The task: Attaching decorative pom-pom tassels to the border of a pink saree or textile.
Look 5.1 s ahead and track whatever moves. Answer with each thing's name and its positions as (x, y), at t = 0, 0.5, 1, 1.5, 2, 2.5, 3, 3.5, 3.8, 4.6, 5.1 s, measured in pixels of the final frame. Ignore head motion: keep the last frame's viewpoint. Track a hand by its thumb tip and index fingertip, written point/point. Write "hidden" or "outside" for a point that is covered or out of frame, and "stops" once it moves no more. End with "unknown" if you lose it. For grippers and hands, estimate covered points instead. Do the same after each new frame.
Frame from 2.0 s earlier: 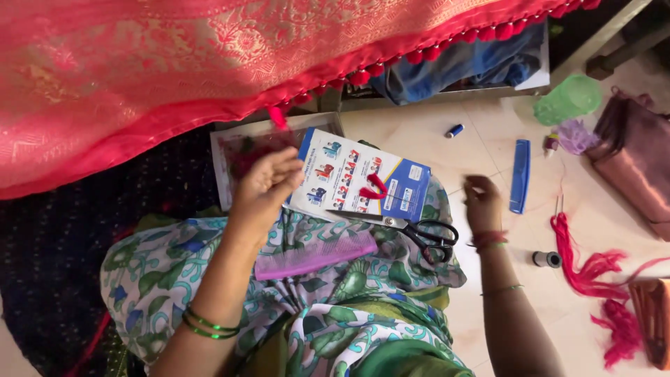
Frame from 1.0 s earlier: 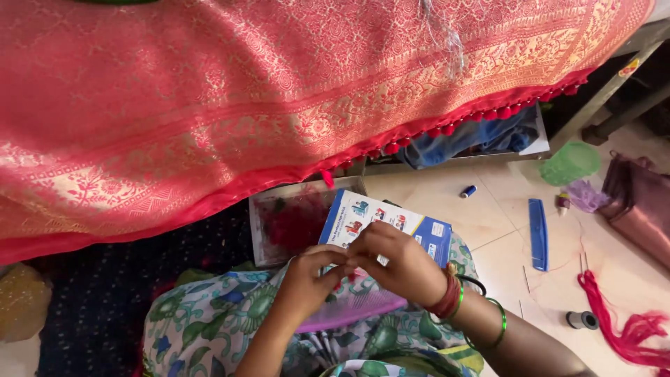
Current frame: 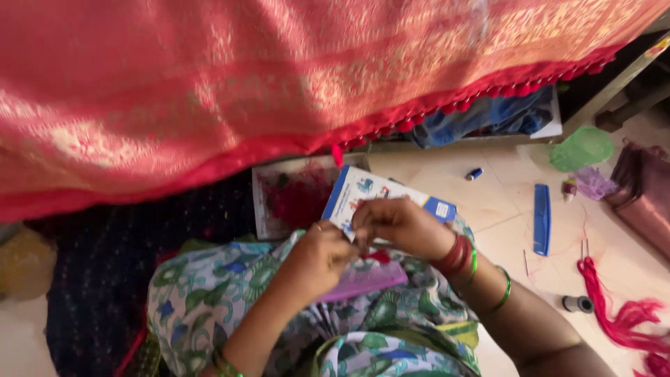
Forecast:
pink saree with gold border: (293, 75) (293, 75) (274, 82) (285, 87) (281, 94) (299, 66) (306, 75) (302, 77) (309, 78) (289, 89) (266, 92)
red thread tassel: (377, 256) (360, 235) (357, 233) (342, 211) (341, 219) (345, 224) hidden hidden hidden (339, 204) (315, 201)
sewing needle: hidden (369, 203) (368, 205) (352, 197) hidden hidden hidden hidden (373, 171) hidden hidden
left hand: (347, 262)/(357, 257) (315, 197)/(305, 167) (323, 162)/(323, 156) (338, 196)/(350, 195) (341, 203)/(350, 204) (343, 212)/(349, 212) (353, 209)/(355, 206) (354, 205)/(354, 209) (356, 209)/(351, 216) (332, 197)/(338, 197) (315, 193)/(329, 192)
right hand: (363, 238)/(358, 236) (376, 197)/(371, 199) (379, 204)/(375, 202) (361, 194)/(353, 193) (359, 194)/(353, 192) (378, 219)/(374, 210) (369, 201)/(373, 192) (381, 183)/(384, 179) (399, 161)/(405, 161) (442, 220)/(440, 222) (489, 275)/(499, 277)

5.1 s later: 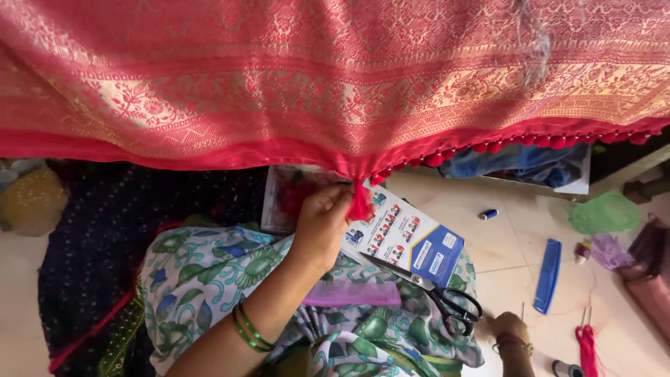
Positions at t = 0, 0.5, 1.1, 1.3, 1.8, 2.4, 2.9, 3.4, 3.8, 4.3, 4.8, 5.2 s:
pink saree with gold border: (330, 82) (371, 58) (372, 60) (372, 58) (377, 62) (349, 106) (378, 67) (349, 78) (351, 73) (373, 67) (371, 77) (363, 75)
red thread tassel: (360, 202) (368, 200) (376, 201) (383, 196) (385, 197) (375, 184) (367, 196) (371, 194) (373, 194) (378, 202) (389, 205) (384, 199)
purple comb: (350, 294) (350, 294) (350, 294) (350, 294) (350, 294) (344, 278) (395, 245) (421, 205) (348, 297) (366, 276) stops
left hand: (351, 192)/(365, 195) (362, 193)/(373, 192) (371, 182)/(378, 187) (382, 183)/(388, 186) (382, 181)/(383, 180) (378, 165)/(379, 173) (376, 177)/(382, 179) (376, 180)/(380, 184) (377, 175)/(386, 183) (382, 215)/(379, 216) (386, 195)/(388, 196) (389, 192)/(387, 196)
right hand: (490, 311)/(499, 314) (388, 192)/(373, 180) (380, 195)/(372, 205) (387, 195)/(383, 186) (386, 193)/(376, 193) (374, 292)/(363, 280) (419, 254)/(406, 234) (442, 215)/(432, 199) (385, 294)/(367, 277) (385, 183)/(378, 184) (390, 201)/(393, 181) (396, 195)/(381, 197)

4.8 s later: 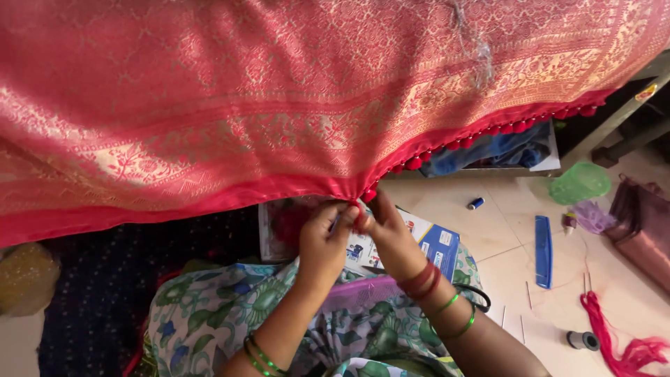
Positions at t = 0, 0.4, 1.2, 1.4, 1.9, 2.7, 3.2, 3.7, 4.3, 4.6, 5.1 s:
pink saree with gold border: (314, 103) (307, 102) (306, 93) (298, 94) (300, 91) (293, 92) (299, 90) (295, 94) (283, 99) (286, 101) (302, 94)
red thread tassel: (358, 218) (353, 214) (344, 207) (342, 207) (344, 206) (348, 209) (351, 207) (350, 209) (343, 204) (341, 204) (343, 218)
silver thread strand: hidden hidden hidden hidden hidden hidden hidden (463, 235) (325, 202) (368, 227) (375, 222)
left hand: (353, 210)/(356, 209) (355, 206)/(355, 210) (345, 190)/(349, 190) (342, 190)/(346, 190) (345, 191)/(349, 189) (350, 193)/(353, 192) (339, 192)/(346, 192) (339, 191)/(348, 194) (331, 185)/(340, 189) (328, 184)/(338, 186) (347, 203)/(346, 211)
right hand: (357, 215)/(357, 195) (364, 207)/(350, 212) (460, 74)/(464, 80) (454, 81)/(460, 71) (450, 115)/(440, 105) (460, 78)/(451, 86) (393, 234)/(389, 234) (439, 215)/(434, 214) (392, 248)/(381, 221) (425, 251)/(424, 241) (410, 243)/(398, 219)

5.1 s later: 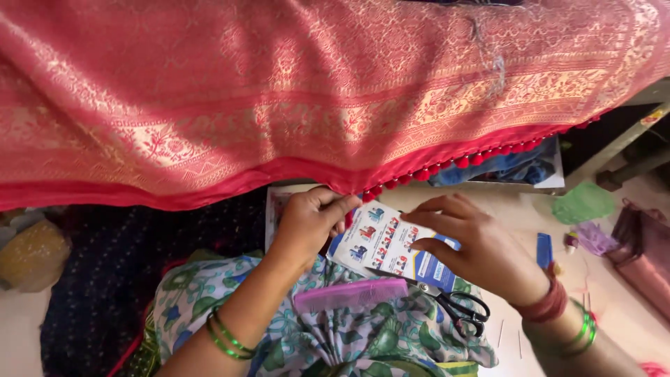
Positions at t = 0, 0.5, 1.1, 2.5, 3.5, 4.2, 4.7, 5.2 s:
red thread tassel: (350, 217) (342, 223) hidden (337, 201) hidden (348, 205) (355, 204) (363, 202)
silver thread strand: (382, 222) hidden hidden (343, 187) hidden (353, 196) (356, 197) (345, 194)
left hand: (355, 202)/(353, 210) (349, 211)/(349, 211) (344, 195)/(347, 183) (350, 196)/(346, 188) (344, 198)/(342, 193) (356, 205)/(348, 201) (358, 201)/(345, 202) (333, 194)/(326, 195)
right hand: (416, 243)/(407, 219) (359, 199)/(349, 191) (348, 175)/(345, 167) (355, 182)/(344, 174) (343, 179)/(332, 173) (366, 196)/(363, 199) (364, 196)/(361, 197) (361, 198)/(362, 197)

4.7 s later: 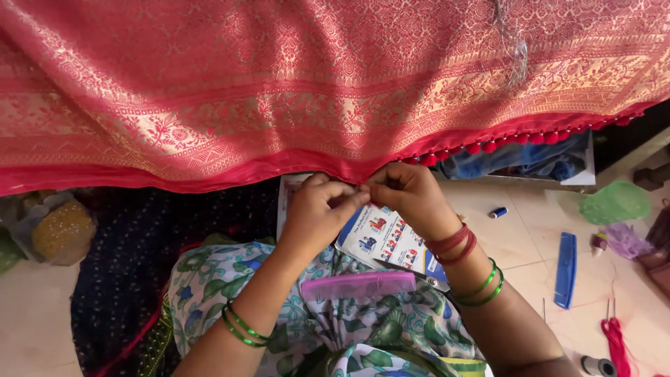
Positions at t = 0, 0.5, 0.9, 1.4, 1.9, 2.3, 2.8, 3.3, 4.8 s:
pink saree with gold border: (330, 89) (333, 87) (344, 87) (343, 85) (343, 86) (344, 89) (333, 92) (331, 85) (340, 82)
left hand: (363, 195)/(351, 195) (337, 186)/(330, 187) (365, 210)/(360, 206) (365, 211)/(361, 207) (354, 203)/(351, 197) (362, 214)/(359, 210) (372, 216)/(366, 203) (343, 193)/(348, 177) (353, 191)/(353, 192)
right hand: (370, 190)/(367, 190) (367, 191)/(369, 190) (365, 190)/(371, 189) (382, 208)/(371, 194) (370, 204)/(365, 195) (383, 190)/(380, 188) (372, 203)/(372, 200) (379, 183)/(380, 176) (366, 191)/(366, 168)

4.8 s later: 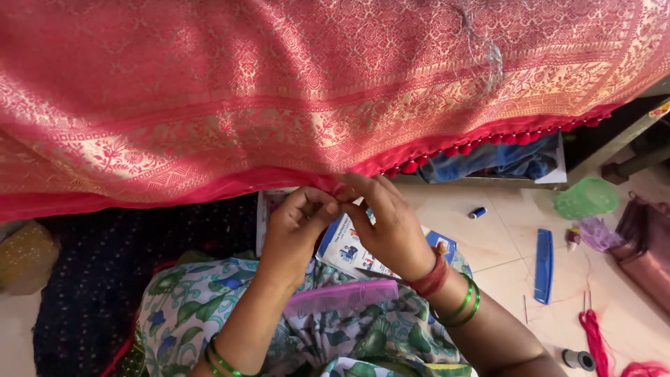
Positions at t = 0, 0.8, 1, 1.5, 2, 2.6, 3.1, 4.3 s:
red thread tassel: hidden (346, 215) (347, 218) (346, 228) (342, 223) (346, 209) (346, 209) (341, 195)
black-handled scissors: (398, 280) (398, 280) (398, 280) (398, 280) (398, 280) (398, 280) (398, 280) (464, 314)
silver thread strand: hidden (350, 195) (359, 191) (354, 202) (349, 211) (351, 232) (349, 219) hidden
left hand: (332, 205)/(332, 205) (345, 205)/(338, 201) (347, 208)/(342, 205) (342, 209)/(339, 208) (328, 196)/(323, 200) (349, 231)/(348, 229) (345, 227)/(345, 226) (332, 194)/(326, 198)
right hand: (345, 205)/(343, 183) (361, 209)/(355, 199) (376, 197)/(375, 183) (366, 206)/(361, 202) (367, 208)/(371, 208) (366, 257)/(364, 254) (408, 299)/(401, 292) (477, 343)/(469, 330)

